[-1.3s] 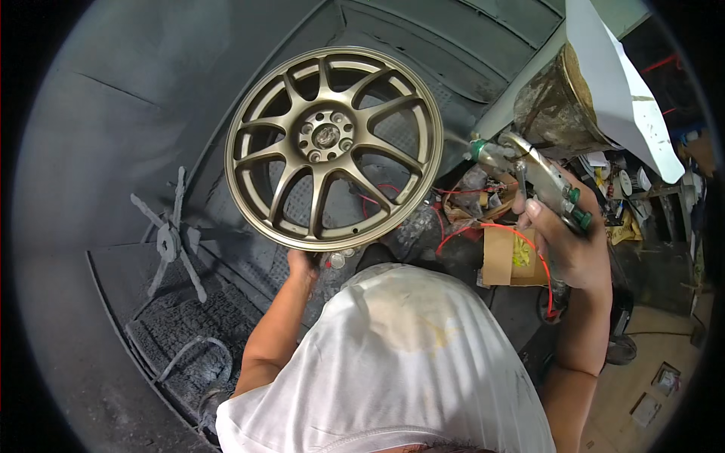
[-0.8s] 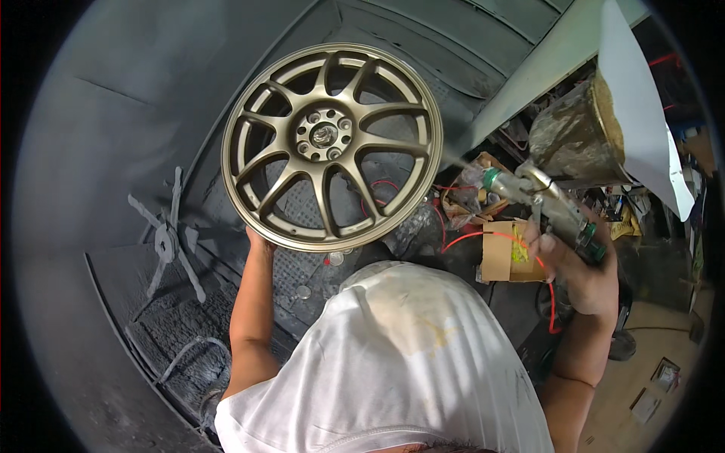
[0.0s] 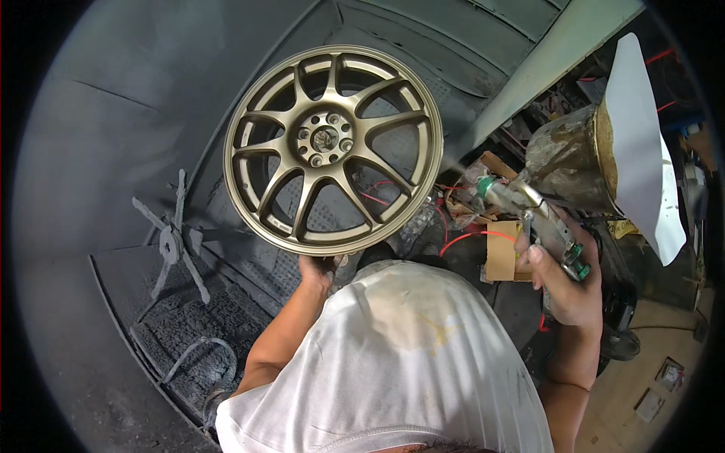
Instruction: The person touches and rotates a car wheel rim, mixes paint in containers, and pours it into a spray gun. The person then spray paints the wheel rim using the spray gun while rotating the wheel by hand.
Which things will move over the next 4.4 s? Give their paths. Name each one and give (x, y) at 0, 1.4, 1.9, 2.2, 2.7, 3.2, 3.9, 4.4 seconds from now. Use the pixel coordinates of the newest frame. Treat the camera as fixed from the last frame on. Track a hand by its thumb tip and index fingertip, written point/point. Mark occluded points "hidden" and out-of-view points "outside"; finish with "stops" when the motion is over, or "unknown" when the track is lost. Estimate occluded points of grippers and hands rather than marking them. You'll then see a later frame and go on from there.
bronze alloy wheel rim: (330, 146) (316, 172) (314, 173) (319, 181) (325, 192) (323, 215) (327, 252) (327, 252)
metal spray gun with cup: (544, 217) (511, 315) (513, 350) (535, 363) (572, 362) (553, 371) (515, 376) (509, 377)
white paper paint strainer: (642, 153) (612, 298) (629, 321) (623, 362) (631, 392) (608, 389) (564, 386) (557, 384)
left hand: (308, 236)/(326, 235) (295, 269)/(314, 267) (270, 263)/(287, 257) (256, 256)/(275, 246) (289, 291)/(302, 289) (356, 369)/(367, 365) (389, 261)/(417, 215) (434, 223)/(432, 178)
right hand: (532, 252)/(527, 209) (494, 351)/(502, 313) (502, 383)/(506, 332) (515, 389)/(523, 355) (548, 377)/(554, 362) (532, 378)/(540, 365) (495, 387)/(508, 365) (492, 388)/(505, 366)

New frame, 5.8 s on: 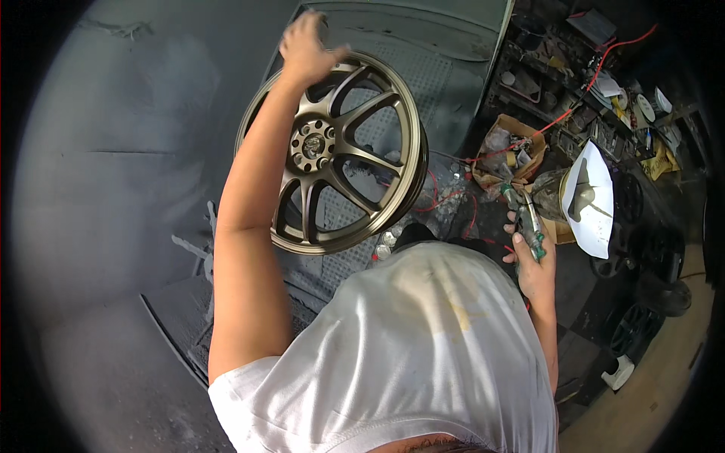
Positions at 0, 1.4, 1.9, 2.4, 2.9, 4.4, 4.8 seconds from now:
metal spray gun with cup: (529, 215) (520, 216) (524, 212) (529, 212) (527, 212) (532, 215) (527, 232)
white paper paint strainer: (589, 199) (580, 195) (585, 180) (590, 190) (585, 185) (600, 190) (622, 173)
left hand: (346, 51)/(324, 13) (382, 79)/(381, 82) (361, 74)/(371, 81) (355, 71)/(361, 71) (376, 64)/(377, 68) (334, 144)/(337, 128) (330, 141)/(329, 107)
right hand: (517, 234)/(520, 209) (511, 235)/(513, 210) (513, 233)/(510, 210) (519, 232)/(521, 206) (517, 232)/(519, 207) (521, 236)/(519, 214) (527, 266)/(522, 234)

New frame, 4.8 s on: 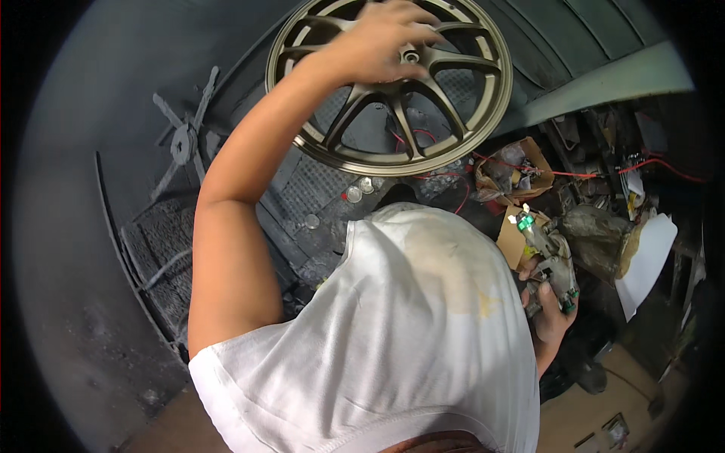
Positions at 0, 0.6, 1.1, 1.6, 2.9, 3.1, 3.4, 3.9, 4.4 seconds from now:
metal spray gun with cup: (554, 256) (546, 229) (528, 252) (565, 260) (472, 219) (438, 213) (439, 114) (572, 179) (446, 293)
white paper paint strainer: (646, 260) (647, 232) (657, 201) (639, 195) (637, 159) (587, 122) outside (635, 108) (378, 302)
left hand: (415, 66)/(441, 38) (154, 5)/outside (402, 206)/(411, 200) (439, 235)/(433, 230) (295, 104)/(307, 87) (258, 155)/(259, 148) (283, 188)/(282, 189) (447, 285)/(444, 269) (390, 379)/(382, 374)
right hand: (546, 285)/(544, 254) (531, 262)/(537, 225) (521, 298)/(521, 255) (572, 294)/(554, 257) (455, 272)/(466, 214) (429, 264)/(433, 205) (422, 169)/(425, 124) (561, 218)/(556, 173) (469, 303)/(445, 291)

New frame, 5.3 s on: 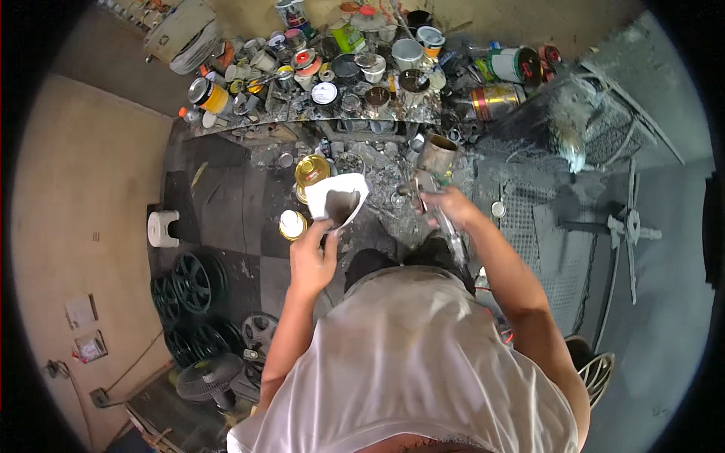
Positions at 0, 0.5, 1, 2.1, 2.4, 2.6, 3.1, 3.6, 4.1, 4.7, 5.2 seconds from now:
metal spray gun with cup: (428, 183) (398, 86) (396, 107) (519, 187) (555, 232) (563, 240) (562, 263) (545, 291) (466, 285) (462, 285) (445, 284)
white paper paint strainer: (338, 200) (336, 216) (360, 183) (416, 75) stops
green and white can with gold top: (313, 173) (313, 173) (313, 173) (313, 173) (313, 173) (313, 173) (320, 179) (339, 192) (424, 224) (525, 204) (505, 194)
left hand: (333, 235)/(331, 225) (350, 235)/(347, 230) (369, 200)/(365, 194) (409, 234)/(401, 236) (353, 231)/(348, 233) (321, 206)/(321, 209) (321, 180)/(323, 177) (341, 185)/(337, 191) (425, 238)/(417, 217) (490, 244)/(494, 241) (466, 242)/(465, 249)
right hand: (423, 196)/(420, 190) (408, 86)/(389, 86) (398, 120)/(392, 122) (503, 201)/(509, 189) (540, 236)/(545, 230) (547, 241)/(550, 238) (547, 275)/(552, 270) (531, 305)/(536, 292) (469, 306)/(469, 286) (460, 312)/(453, 289) (444, 310)/(435, 292)

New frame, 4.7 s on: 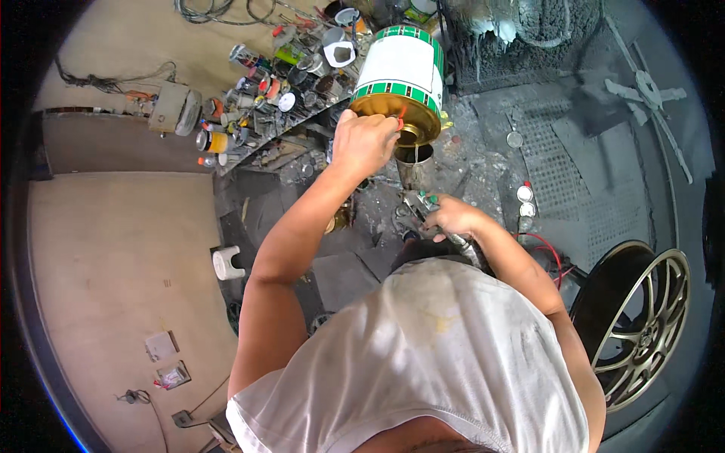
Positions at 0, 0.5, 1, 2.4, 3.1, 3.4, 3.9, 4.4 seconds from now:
metal spray gun with cup: (419, 199) (393, 201) (412, 212) (559, 54) (585, 75) (568, 72) (534, 122) (492, 158)
green and white can with gold top: (400, 83) (361, 85) (360, 185) (348, 228) (346, 264) (343, 270) (337, 261) (336, 256)
left hand: (396, 138)/(392, 132) (360, 144)/(352, 148) (366, 180)/(368, 177) (332, 229)/(334, 236) (334, 255)/(344, 262) (332, 262)/(343, 268) (325, 259)/(334, 263) (321, 256)/(323, 264)
right hand: (425, 228)/(415, 209) (401, 228)/(390, 214) (423, 235)/(421, 223) (545, 69)/(545, 67) (570, 90)/(572, 90) (556, 89)/(557, 89) (524, 139)/(530, 117) (487, 178)/(491, 157)

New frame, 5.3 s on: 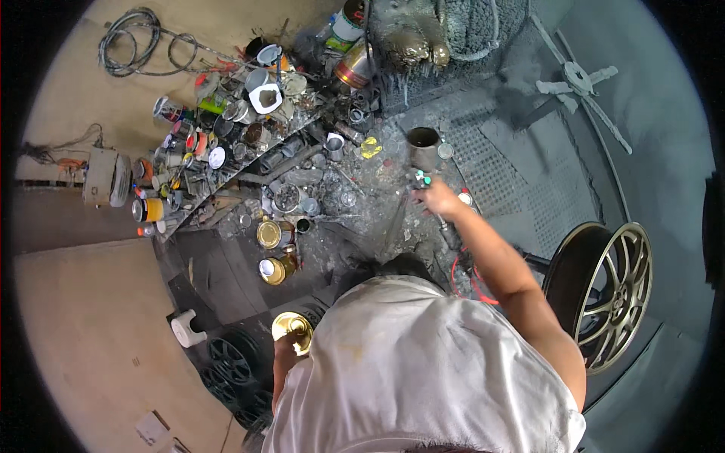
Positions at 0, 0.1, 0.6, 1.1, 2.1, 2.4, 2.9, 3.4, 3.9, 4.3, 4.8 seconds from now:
metal spray gun with cup: (421, 170) (452, 164) (446, 191) (360, 263) (407, 227) (494, 163) (505, 105) (485, 120) (464, 94) (473, 89) (473, 89)
green and white can with gold top: (297, 330) (295, 327) (290, 284) (288, 177) (304, 246) (298, 285) (274, 243) (268, 227) stops
left hand: (292, 328)/(296, 332) (298, 331)/(295, 331) (298, 291)/(284, 286) (298, 226)/(288, 220) (311, 246)/(302, 241) (302, 285)/(297, 283) (274, 250)/(274, 244) (272, 232)/(269, 224) (279, 240)/(278, 241) (286, 258)/(286, 260) (295, 220)/(295, 220)
right hand: (414, 193)/(414, 185) (435, 183)/(440, 172) (440, 209)/(443, 186) (381, 281)/(371, 267) (410, 249)/(407, 242) (485, 166)/(486, 163) (494, 112)/(493, 119) (475, 135)/(489, 126) (458, 116)/(463, 116) (460, 114)/(461, 111) (462, 104)/(465, 90)

